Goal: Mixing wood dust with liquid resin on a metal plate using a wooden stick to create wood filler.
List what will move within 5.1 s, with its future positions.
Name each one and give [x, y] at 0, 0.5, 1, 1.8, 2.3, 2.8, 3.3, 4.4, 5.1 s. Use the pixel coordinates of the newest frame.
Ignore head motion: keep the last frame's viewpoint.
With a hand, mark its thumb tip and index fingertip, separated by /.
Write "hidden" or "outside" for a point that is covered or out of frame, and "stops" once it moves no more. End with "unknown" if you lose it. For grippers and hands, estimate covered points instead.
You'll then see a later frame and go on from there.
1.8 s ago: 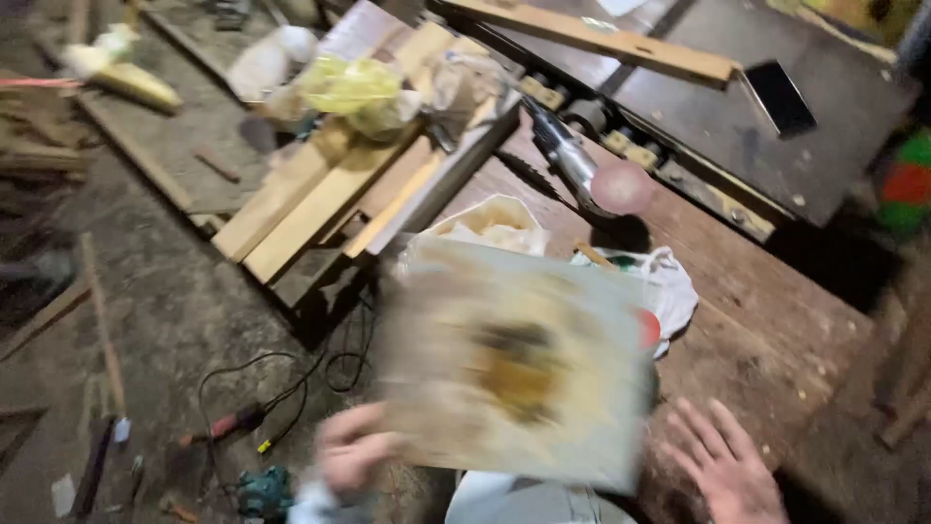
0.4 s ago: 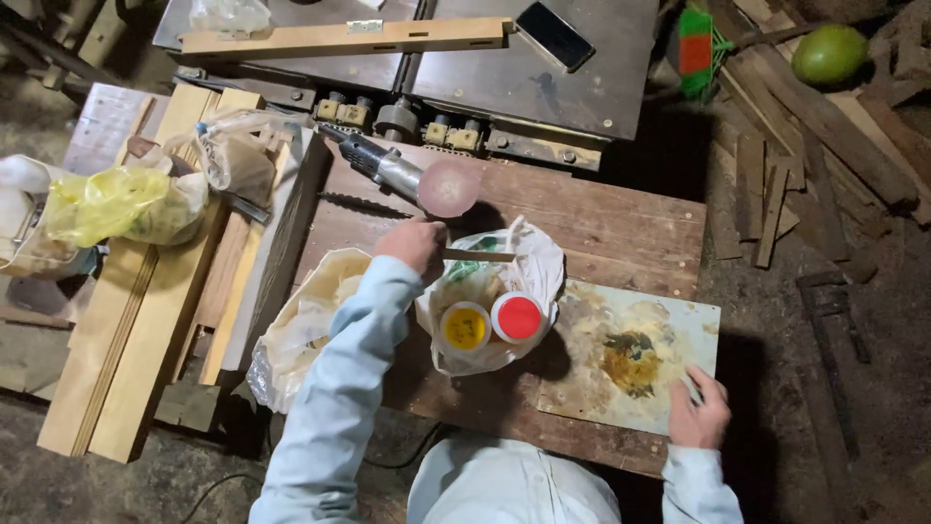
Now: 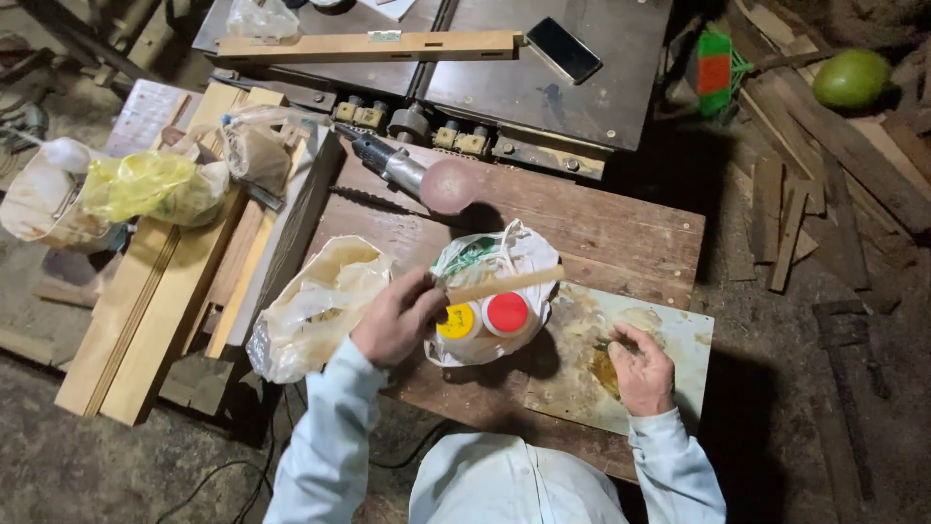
flat wooden mixing stick: [500, 285] [551, 411] [407, 390] [418, 357] stops
plastic bottle of amber resin: [505, 319] [505, 319] [505, 319] [505, 319] [505, 319] [510, 323] [525, 279] [565, 302] [583, 422]
red bottle cap: [508, 311] [508, 311] [508, 311] [508, 311] [508, 311] [510, 311] [545, 260] [589, 302] [585, 418]
left hand: [443, 292]/[446, 302] [492, 447]/[492, 448] [402, 437]/[404, 430] [397, 397]/[387, 380] [391, 371]/[386, 356] [465, 353]/[467, 306] [459, 335]/[457, 316] [480, 333]/[484, 307] [572, 441]/[582, 391]
right hand: [613, 344]/[619, 325] [614, 397]/[602, 392] [619, 379]/[630, 356] [511, 407]/[498, 388] [540, 386]/[536, 365] [512, 346]/[538, 306] [513, 290]/[556, 263] [538, 333]/[631, 268] [559, 446]/[590, 371]

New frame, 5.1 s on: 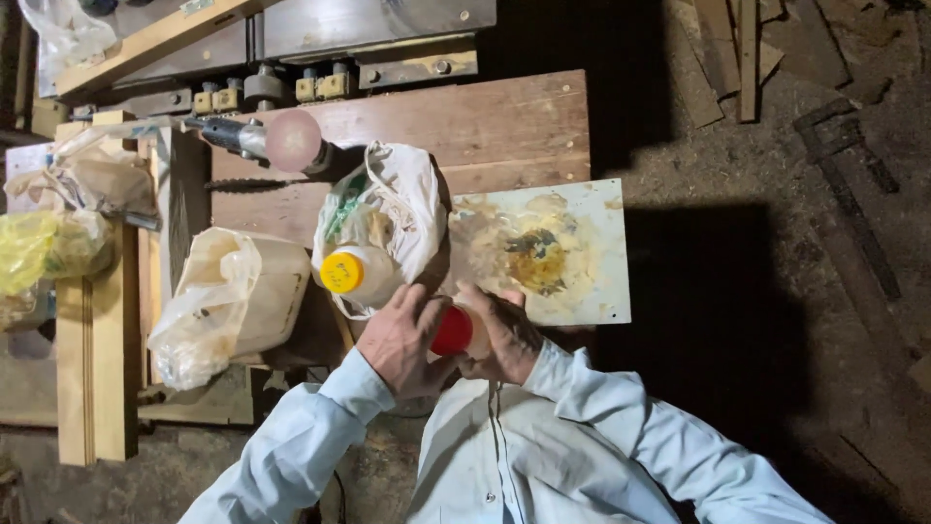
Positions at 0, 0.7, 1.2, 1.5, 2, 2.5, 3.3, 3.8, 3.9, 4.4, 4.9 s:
plastic bottle of amber resin: [474, 332] [466, 330] [474, 312] [473, 311] [470, 327] [469, 327] [469, 319] [480, 299] [474, 312] [466, 312] [539, 259]
red bottle cap: [448, 330] [440, 341] [441, 337] [433, 327] [432, 342] [429, 348] [431, 338] [449, 322] [443, 334] [431, 332] [421, 319]
left hand: [454, 355]/[445, 305] [446, 331]/[437, 342] [446, 327]/[435, 341] [452, 336]/[426, 313] [448, 362]/[423, 322] [431, 328]/[429, 344] [445, 341]/[427, 335] [434, 350]/[407, 320] [459, 368]/[425, 317] [442, 340]/[426, 333] [435, 336]/[397, 308]
right hand: [463, 362]/[465, 281] [443, 359]/[427, 311] [511, 335]/[464, 276] [493, 324]/[473, 280] [490, 345]/[467, 294] [496, 336]/[465, 295] [496, 330]/[464, 288] [501, 305]/[474, 269] [507, 321]/[474, 280] [490, 312]/[465, 278] [537, 295]/[548, 224]

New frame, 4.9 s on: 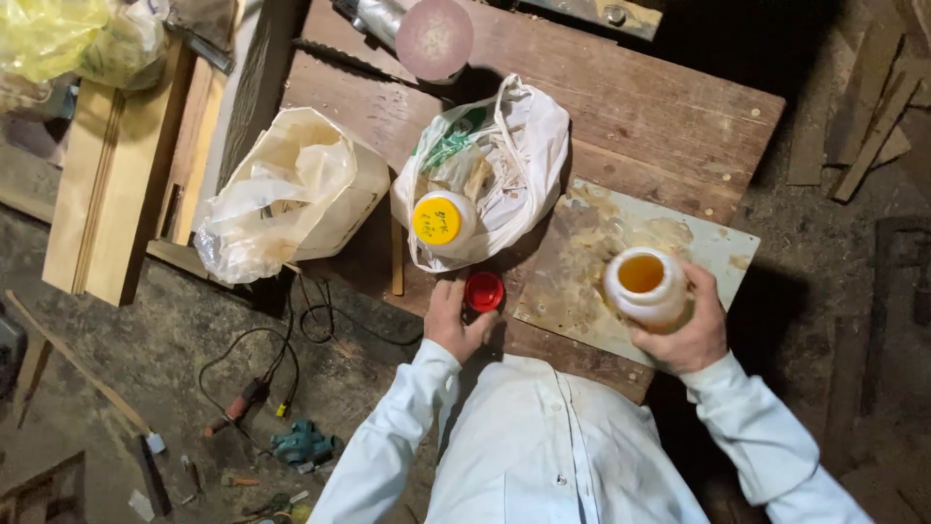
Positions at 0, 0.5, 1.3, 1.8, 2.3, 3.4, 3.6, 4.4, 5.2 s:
flat wooden mixing stick: [397, 256] [374, 268] [556, 309] [578, 307] [568, 311] [580, 310] [581, 309] [598, 305] [608, 299]
plastic bottle of amber resin: [649, 293] [684, 321] [689, 320] [685, 319] [682, 323] [677, 326] [674, 327] [681, 326] [738, 365]
left hand: [491, 314]/[464, 271] [390, 303]/[381, 292] [540, 331]/[542, 331] [567, 333]/[558, 337] [567, 337]/[564, 333] [577, 328]/[594, 307] [578, 328]/[597, 308] [589, 321]/[606, 303] [573, 308]/[565, 301]
right hand: [626, 326]/[679, 263] [668, 356]/[717, 304] [690, 356]/[720, 298] [682, 360]/[717, 301] [678, 367]/[712, 306] [666, 366]/[713, 315] [660, 365]/[708, 314] [674, 362]/[709, 312] [699, 387]/[787, 362]

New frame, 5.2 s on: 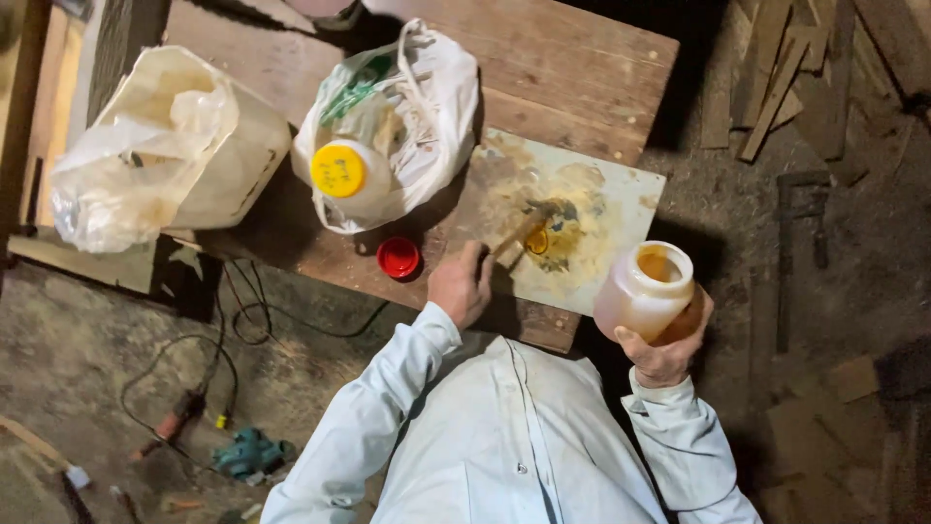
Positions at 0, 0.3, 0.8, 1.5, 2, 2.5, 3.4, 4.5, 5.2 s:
plastic bottle of amber resin: [642, 295] [656, 316] [652, 339] [558, 352] [506, 341] [465, 326] [413, 151] [404, 140] [404, 140]
red bottle cap: [397, 258] [397, 258] [400, 260] [504, 350] [454, 329] [410, 315] [371, 122] [386, 121] [386, 121]
white plastic bottle: [358, 180] [358, 180] [358, 180] [358, 180] [358, 180] [358, 180] [358, 180] [279, 117] [396, 269]
yellow bottle cap with writing: [336, 170] [336, 170] [336, 170] [336, 170] [336, 170] [336, 170] [336, 170] [209, 99] [358, 261]
left hand: [491, 262]/[484, 257] [483, 259]/[474, 255] [424, 273]/[395, 255] [490, 383]/[521, 329] [463, 369]/[462, 305] [433, 310]/[397, 304] [347, 250]/[326, 148] [242, 127]/[192, 70] [371, 324]/[404, 262]
right hand: [610, 323]/[682, 286] [629, 353]/[697, 305] [621, 383]/[678, 329] [533, 361]/[584, 327] [501, 356]/[525, 329] [468, 342]/[476, 321] [395, 193]/[437, 109] [392, 227]/[392, 211] [402, 255]/[421, 221]

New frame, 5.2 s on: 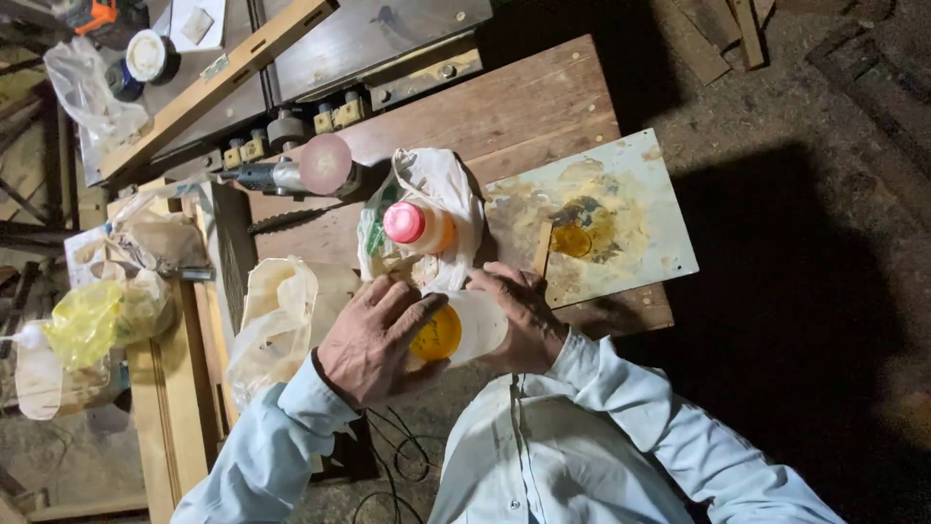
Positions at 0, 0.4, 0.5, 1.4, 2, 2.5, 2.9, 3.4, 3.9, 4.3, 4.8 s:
white plastic bottle: [468, 326] [456, 336] [446, 332] [448, 336] [458, 349] [458, 347] [454, 343] [460, 346] [479, 308] [574, 282] [646, 249]
yellow bottle cap with writing: [433, 332] [415, 344] [405, 341] [419, 357] [424, 374] [425, 371] [420, 365] [429, 370] [419, 367] [407, 328] [405, 333]
left hand: [446, 358]/[446, 299] [434, 372]/[418, 322] [424, 355]/[397, 329] [441, 360]/[421, 353] [443, 396]/[415, 350] [430, 370]/[425, 369] [440, 385]/[418, 357] [449, 398]/[415, 345] [406, 353]/[413, 387] [415, 343]/[370, 322] [545, 310]/[532, 304]
right hand: [476, 319]/[477, 285] [460, 361]/[462, 300] [446, 351]/[455, 296] [489, 314]/[442, 300] [501, 339]/[460, 312] [500, 346]/[461, 313] [497, 322]/[455, 311] [505, 335]/[466, 309] [519, 303]/[490, 273] [569, 315]/[590, 249] [635, 274]/[651, 211]

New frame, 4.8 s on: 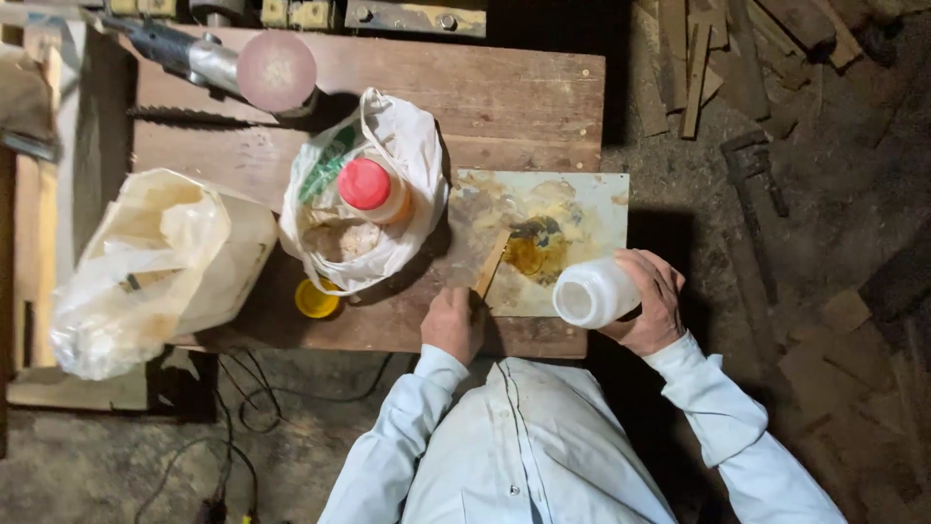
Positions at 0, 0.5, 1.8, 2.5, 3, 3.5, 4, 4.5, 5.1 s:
flat wooden mixing stick: [490, 266] [512, 275] [500, 282] [495, 277] [503, 274] [509, 270] [501, 274] [503, 264] [489, 273]
white plastic bottle: [599, 291] [609, 266] [593, 263] [589, 260] [585, 261] [580, 262] [591, 260] [620, 261] [632, 307]
left hand: [475, 312]/[465, 304] [496, 319]/[494, 312] [505, 310]/[501, 320] [504, 310]/[502, 304] [506, 300]/[507, 283] [511, 300]/[513, 280] [507, 300]/[508, 289] [492, 294]/[487, 295] [343, 311]/[271, 302]
right hand: [582, 312]/[619, 260] [612, 292]/[632, 235] [598, 304]/[610, 239] [598, 301]/[606, 236] [594, 303]/[603, 236] [588, 303]/[598, 238] [587, 295]/[606, 236] [600, 301]/[633, 232] [591, 348]/[640, 274]

